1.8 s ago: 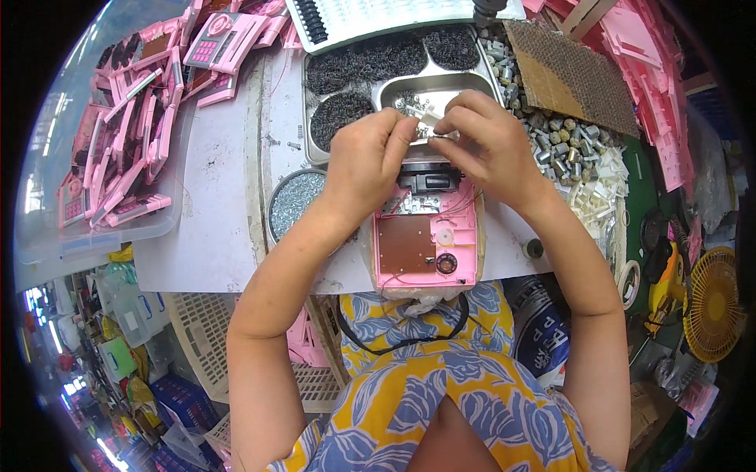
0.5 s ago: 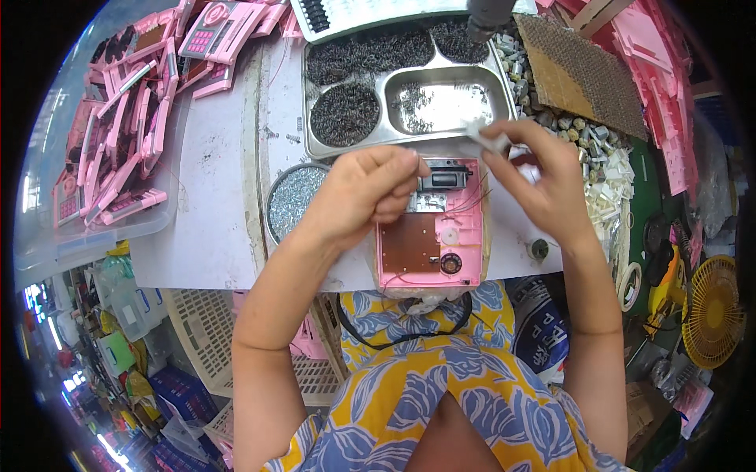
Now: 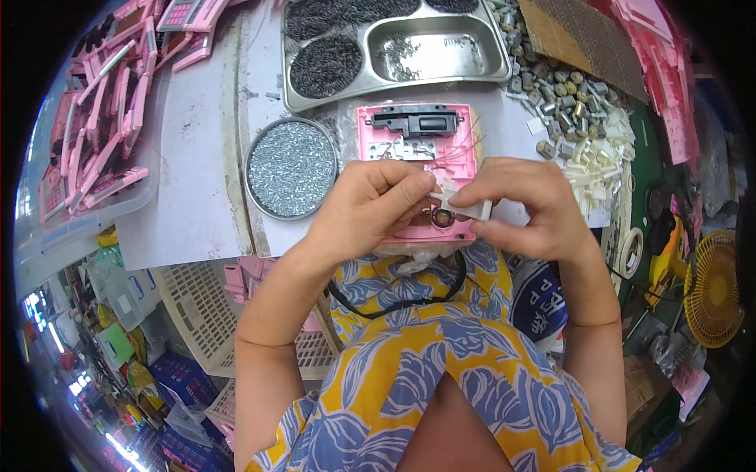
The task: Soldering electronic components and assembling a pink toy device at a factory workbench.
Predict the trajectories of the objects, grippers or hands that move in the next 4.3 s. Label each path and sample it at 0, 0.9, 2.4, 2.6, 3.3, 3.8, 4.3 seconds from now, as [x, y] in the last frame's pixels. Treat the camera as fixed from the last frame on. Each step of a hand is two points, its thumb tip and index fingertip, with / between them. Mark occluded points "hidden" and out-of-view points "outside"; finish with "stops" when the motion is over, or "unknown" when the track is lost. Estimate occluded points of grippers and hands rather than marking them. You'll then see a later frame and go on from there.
white plastic latch: [464, 205] [545, 152] [457, 186] stops
small coil spring: [433, 195] [513, 131] hidden hidden hidden [434, 186] [434, 186]
small silver motor: hidden hidden [521, 151] [498, 165] [608, 175] [559, 201] [559, 198]
left hand: [430, 176]/[436, 200] [448, 201]/[442, 192] [455, 201]/[447, 172] [501, 171]/[497, 167] [539, 13]/[539, 6] [563, 14]/outside [451, 237]/[459, 226]
right hand: [477, 223]/[458, 197] [554, 169]/[543, 144] [526, 168]/[537, 146] [504, 187]/[515, 163] [608, 193]/[611, 171] [558, 221]/[556, 190] [552, 215]/[553, 182]

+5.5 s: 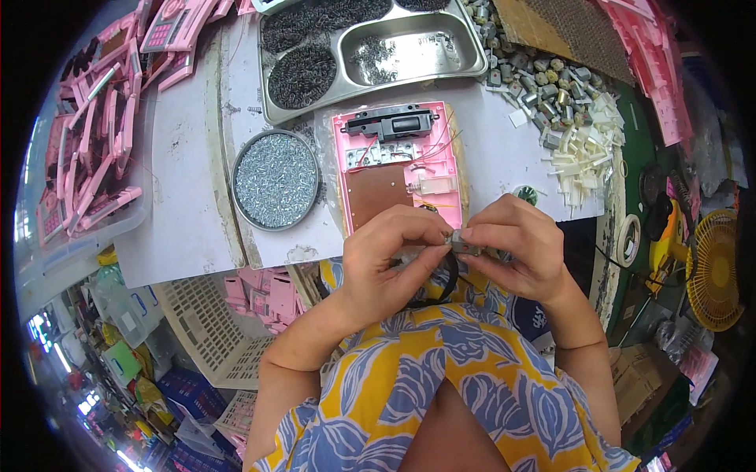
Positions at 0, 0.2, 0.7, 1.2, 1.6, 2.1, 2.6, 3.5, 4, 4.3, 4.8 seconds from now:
small silver motor: [461, 241] [459, 239] [495, 190] [435, 151] stops
black soldering iron: hidden hidden hidden hidden hidden hidden hidden hidden [688, 217] [679, 246] [537, 208]
left hand: [441, 249]/[437, 234] [434, 245]/[435, 234] [437, 166]/[430, 153] [375, 172]/[365, 166] [382, 160]/[372, 155] [406, 175]/[401, 158] [405, 173]/[396, 139] [403, 159]/[404, 152] [405, 164]/[403, 163] [417, 164]/[411, 154] [422, 169]/[418, 159]
right hand: [463, 255]/[466, 233] [462, 254]/[463, 236] [495, 206]/[499, 183] [448, 161]/[447, 141] [447, 159]/[448, 143] [427, 164]/[429, 152] [434, 165]/[435, 154] [460, 167]/[468, 157] [677, 207]/[678, 208] [683, 260]/[686, 258] [508, 212]/[523, 191]

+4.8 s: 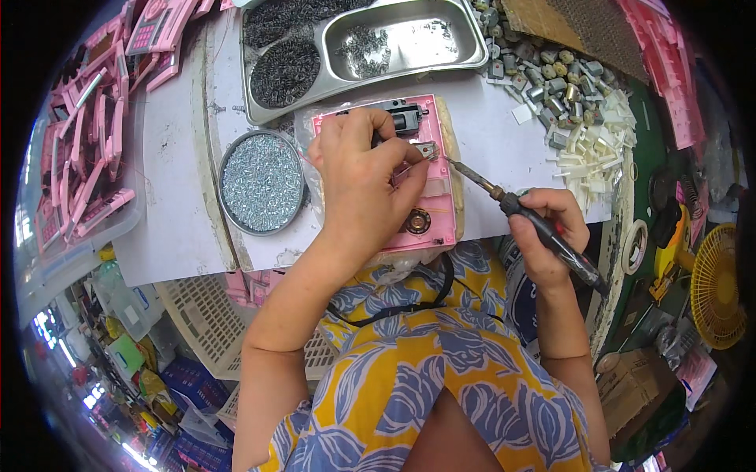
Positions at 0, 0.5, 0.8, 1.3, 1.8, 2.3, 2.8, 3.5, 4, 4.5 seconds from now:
black soldering iron: [537, 227] [526, 223] [535, 223] [544, 221] [534, 210] [526, 208] [530, 210] [545, 213] [542, 182] [428, 123]
left hand: [415, 169]/[410, 159] [417, 169]/[410, 162] [417, 168]/[410, 161] [419, 167]/[410, 159] [421, 162]/[414, 154] [420, 162]/[411, 160] [422, 161]/[413, 151] [431, 172]/[411, 152] [366, 160]/[364, 149] [385, 162]/[383, 155]
right hand: [508, 219]/[524, 197] [493, 217]/[510, 195] [503, 219]/[521, 198] [514, 214]/[532, 193] [501, 203]/[516, 181] [493, 205]/[509, 185] [496, 207]/[513, 188] [516, 209]/[535, 188] [518, 180]/[539, 144] [397, 152]/[390, 81]

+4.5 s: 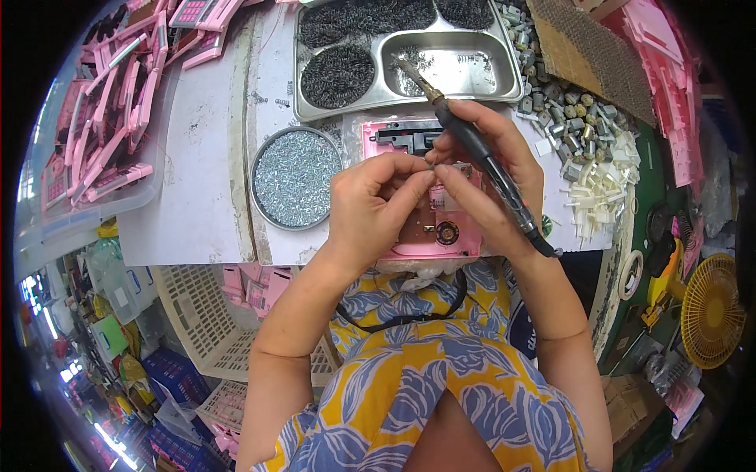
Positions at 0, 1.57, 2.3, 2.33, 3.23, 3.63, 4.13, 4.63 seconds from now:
black soldering iron: [475, 146] [512, 218] [508, 218] [508, 218] [531, 230] [541, 226] [578, 236] [504, 207]
left hand: [427, 176]/[424, 170] [416, 164]/[410, 162] [418, 163]/[412, 160] [418, 163]/[412, 160] [417, 161]/[411, 163] [416, 161]/[408, 162] [459, 235]/[460, 225] [444, 217]/[444, 209]
right hand: [443, 168]/[449, 105] [484, 214]/[493, 192] [484, 213]/[486, 195] [484, 213]/[486, 195] [505, 228]/[515, 205] [519, 225]/[530, 202] [560, 235]/[574, 214] [480, 222]/[489, 180]

